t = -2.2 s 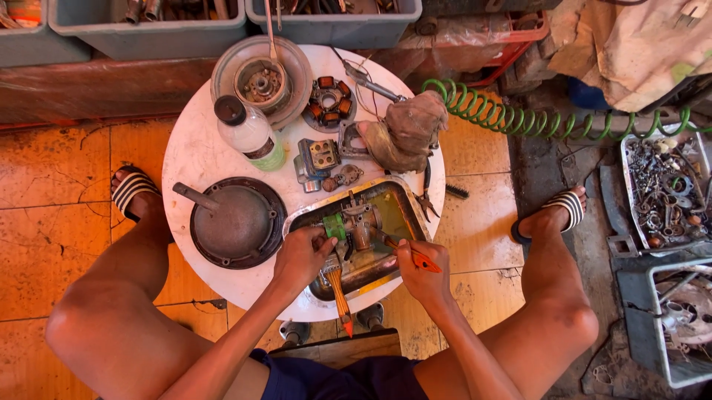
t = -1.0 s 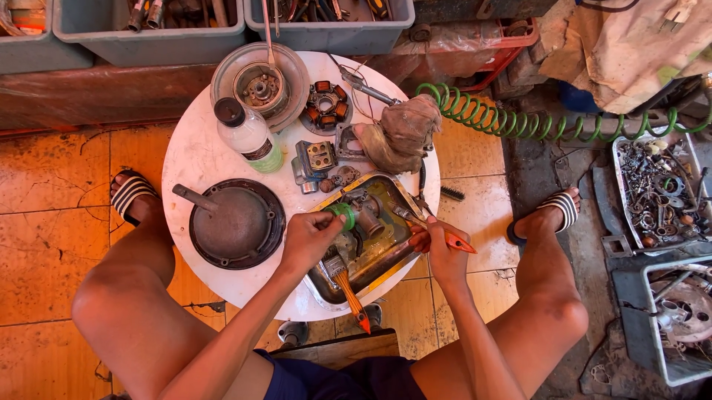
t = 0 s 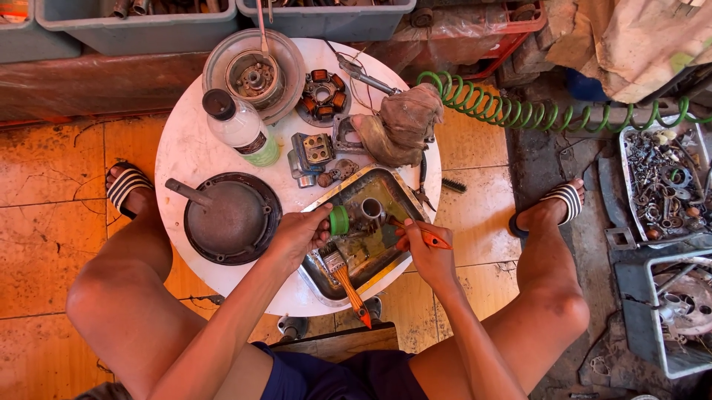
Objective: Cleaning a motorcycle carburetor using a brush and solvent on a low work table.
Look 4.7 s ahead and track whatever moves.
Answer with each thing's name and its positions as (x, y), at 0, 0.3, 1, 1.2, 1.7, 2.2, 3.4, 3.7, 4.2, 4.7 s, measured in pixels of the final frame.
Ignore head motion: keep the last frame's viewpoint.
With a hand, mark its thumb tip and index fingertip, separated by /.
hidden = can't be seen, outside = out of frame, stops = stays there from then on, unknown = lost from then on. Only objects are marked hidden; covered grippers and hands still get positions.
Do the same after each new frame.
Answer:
metal carburetor with green collar: (358, 218) (352, 203) stops
paintbrush with orange handle: (423, 233) (413, 227) (420, 247) (408, 243) (403, 243) (406, 234) (419, 241) (405, 238) (399, 249) (393, 249)
right hand: (409, 222)/(395, 239) (403, 214)/(387, 228) (409, 220)/(390, 239) (394, 223)/(386, 249) (392, 222)/(383, 249) (401, 225)/(407, 253) (408, 225)/(398, 251) (403, 226)/(406, 255) (393, 227)/(387, 251) (379, 230)/(374, 255)

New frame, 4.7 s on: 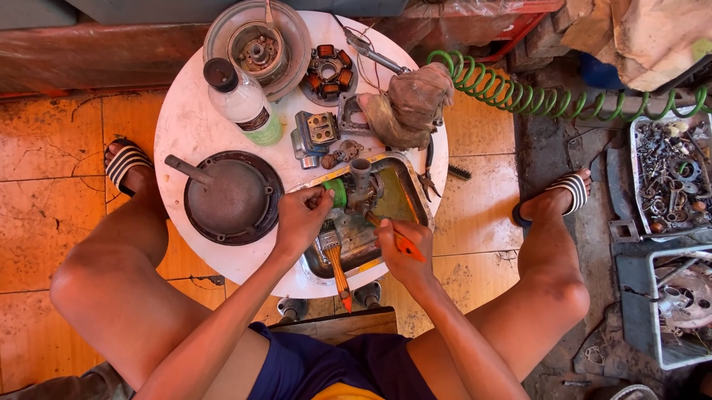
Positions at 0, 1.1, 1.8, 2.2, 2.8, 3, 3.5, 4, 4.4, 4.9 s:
paintbrush with orange handle: (398, 238) (387, 245) (400, 241) (395, 239) (407, 225) (407, 222) (400, 221) (401, 226) (407, 224) (417, 215)
left hand: (328, 193)/(333, 202) (328, 194)/(332, 204) (329, 196)/(332, 204) (331, 197)/(336, 214) (330, 197)/(334, 215) (331, 198)/(333, 215) (334, 199)/(336, 217) stops
right hand: (384, 218)/(378, 244) (375, 224)/(381, 253) (395, 217)/(395, 248) (386, 219)/(386, 243) (391, 206)/(387, 237) (393, 201)/(385, 229) (390, 199)/(390, 225) (388, 200)/(386, 222) (401, 199)/(393, 223) (409, 198)/(396, 225)

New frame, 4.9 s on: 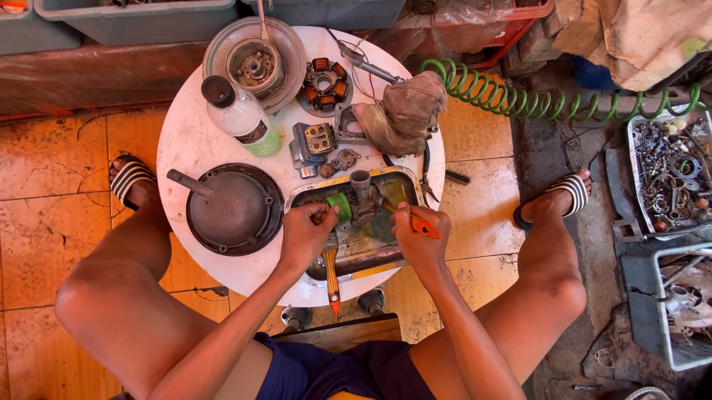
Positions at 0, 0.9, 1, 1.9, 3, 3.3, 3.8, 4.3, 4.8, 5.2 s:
paintbrush with orange handle: (412, 219) (401, 240) (404, 239) (408, 242) (405, 234) (400, 236) (412, 229) (420, 225) (417, 230) (407, 235)
left hand: (332, 208)/(335, 227) (342, 212)/(343, 227) (341, 211)/(341, 224) (340, 213)/(340, 229) (330, 209)/(335, 223) (332, 210)/(336, 219) (329, 209)/(335, 220) (340, 220)/(345, 226) stops
right hand: (403, 202)/(392, 229) (394, 220)/(392, 247) (400, 215)/(398, 245) (399, 220)/(397, 248) (397, 212)/(398, 240) (388, 214)/(391, 244) (399, 214)/(394, 240) (411, 217)/(399, 241) (407, 216)/(397, 248) (397, 219)/(393, 250)

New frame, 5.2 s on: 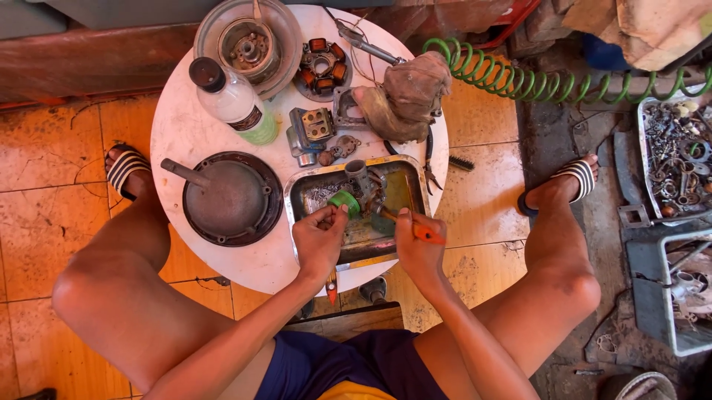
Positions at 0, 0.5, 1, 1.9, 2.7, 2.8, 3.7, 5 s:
paintbrush with orange handle: (414, 228) (416, 224) (420, 222) (431, 222) (419, 223) (418, 227) (407, 242) (420, 227)
right hand: (404, 211)/(399, 242) (404, 209)/(395, 241) (408, 208)/(399, 239) (432, 205)/(414, 235) (413, 206)/(405, 241) (410, 206)/(409, 242) (398, 215)/(395, 247) (415, 204)/(414, 240)

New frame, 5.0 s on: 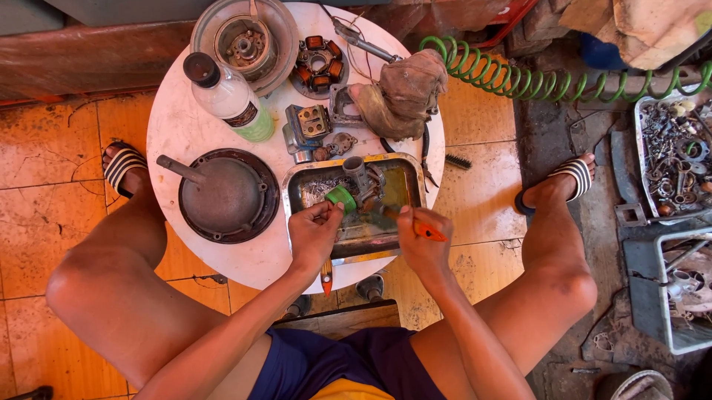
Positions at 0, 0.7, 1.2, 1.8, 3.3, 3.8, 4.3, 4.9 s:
paintbrush with orange handle: (415, 226) (427, 219) (424, 219) (403, 231) (394, 242) (424, 215) (430, 212) (424, 207)
left hand: (339, 208)/(341, 209) (339, 208)/(341, 209) (338, 208)/(340, 209) (337, 210)/(342, 216) (337, 210)/(341, 216) (325, 208)/(325, 209) (324, 208)/(324, 208) (331, 215)/(325, 210)
right hand: (410, 202)/(409, 238) (419, 202)/(407, 231) (416, 192)/(412, 223) (390, 206)/(395, 231) (383, 215)/(384, 246) (415, 203)/(405, 229) (425, 198)/(412, 224) (418, 194)/(406, 218)

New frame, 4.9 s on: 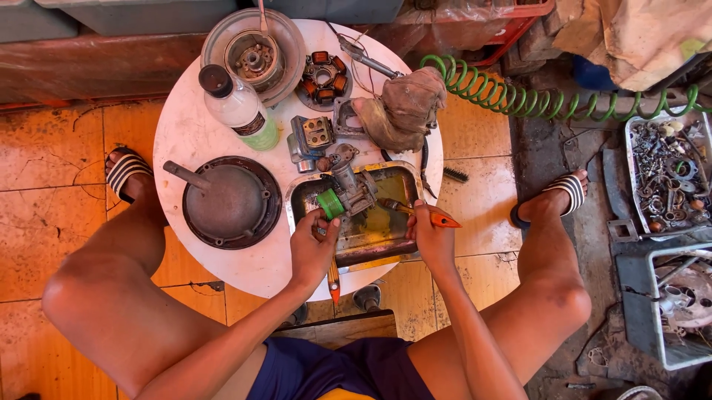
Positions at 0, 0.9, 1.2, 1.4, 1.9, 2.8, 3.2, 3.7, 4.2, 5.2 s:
metal carburetor with green collar: (348, 193) (353, 197) (356, 215) (361, 219) (358, 203) (364, 209) stops
paintbrush with orange handle: (427, 216) (433, 226) (425, 229) (425, 229) (426, 228) (420, 250) (418, 248) (422, 242) (424, 245) (428, 237)
left hand: (335, 221)/(329, 217) (332, 205)/(339, 210) (333, 220)/(332, 229) (336, 218)/(333, 229) (340, 207)/(336, 209) (343, 222)/(346, 224) (357, 228)/(357, 232) (357, 228)/(355, 239) stops
right hand: (421, 203)/(409, 226) (425, 211)/(422, 235) (419, 216)/(416, 239) (419, 214)/(414, 237) (417, 213)/(417, 238) (407, 226)/(418, 258) (410, 220)/(415, 256) (415, 217)/(409, 247) (410, 224)/(403, 252) (414, 217)/(411, 247)

